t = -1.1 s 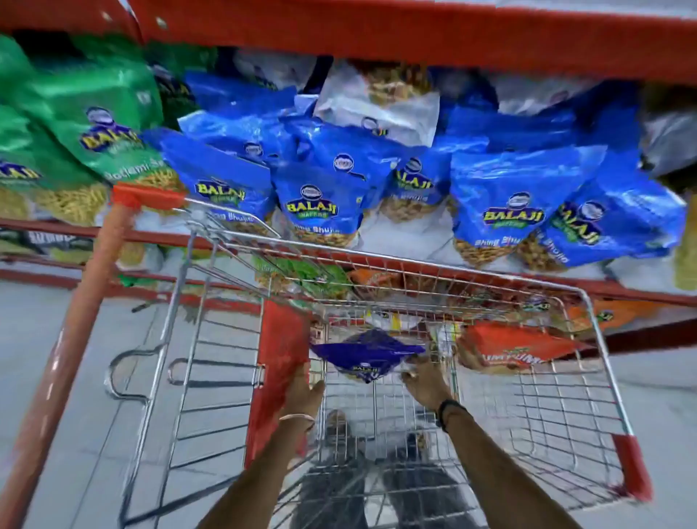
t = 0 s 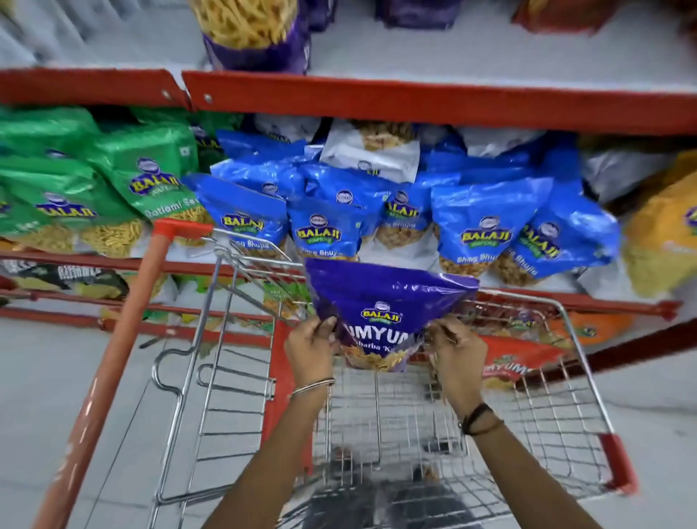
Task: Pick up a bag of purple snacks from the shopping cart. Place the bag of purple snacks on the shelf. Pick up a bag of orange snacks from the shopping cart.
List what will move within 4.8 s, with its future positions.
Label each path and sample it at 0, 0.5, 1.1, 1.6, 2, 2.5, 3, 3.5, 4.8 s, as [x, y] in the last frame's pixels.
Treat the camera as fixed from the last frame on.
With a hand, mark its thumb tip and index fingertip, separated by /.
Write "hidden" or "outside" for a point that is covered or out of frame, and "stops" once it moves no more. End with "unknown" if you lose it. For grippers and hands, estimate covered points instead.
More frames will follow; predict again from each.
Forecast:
purple Numyums snack bag: [383, 314] [451, 92] outside outside outside outside outside stops
orange Numyums snack bag: [517, 362] [517, 362] [517, 362] [517, 362] [517, 362] [517, 362] [517, 362] [517, 362] [570, 262]
left hand: [331, 318]/[336, 326] [345, 110]/[356, 118] outside outside outside outside [438, 234]/[439, 214] [452, 363]/[446, 350] [490, 248]/[496, 255]
right hand: [429, 321]/[424, 322] [553, 101]/[550, 94] outside outside outside outside [567, 275]/[528, 281] [534, 392]/[536, 368] [641, 273]/[642, 274]

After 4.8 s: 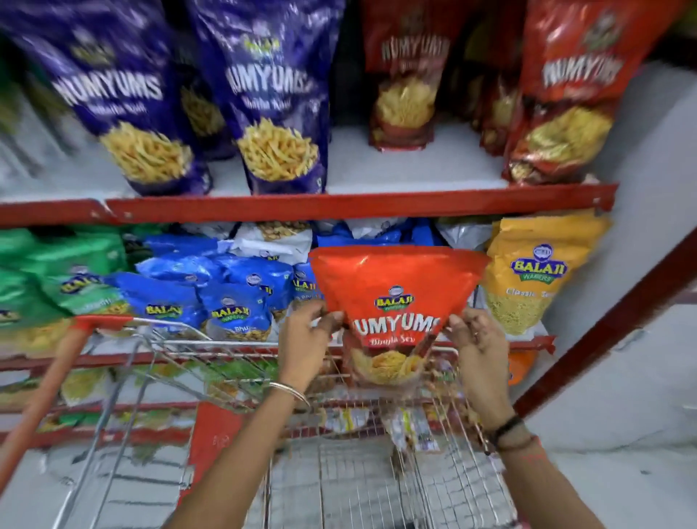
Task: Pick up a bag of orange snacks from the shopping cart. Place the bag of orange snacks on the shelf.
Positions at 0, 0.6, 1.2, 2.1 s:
orange Numyums snack bag: [393, 314] [436, 59] [419, 79] [428, 90]
left hand: [341, 310]/[344, 315] [361, 57]/[365, 60] [363, 83]/[373, 70] [375, 115]/[390, 117]
right hand: [449, 316]/[447, 318] [514, 47]/[522, 41] [470, 75]/[474, 70] [486, 110]/[451, 137]

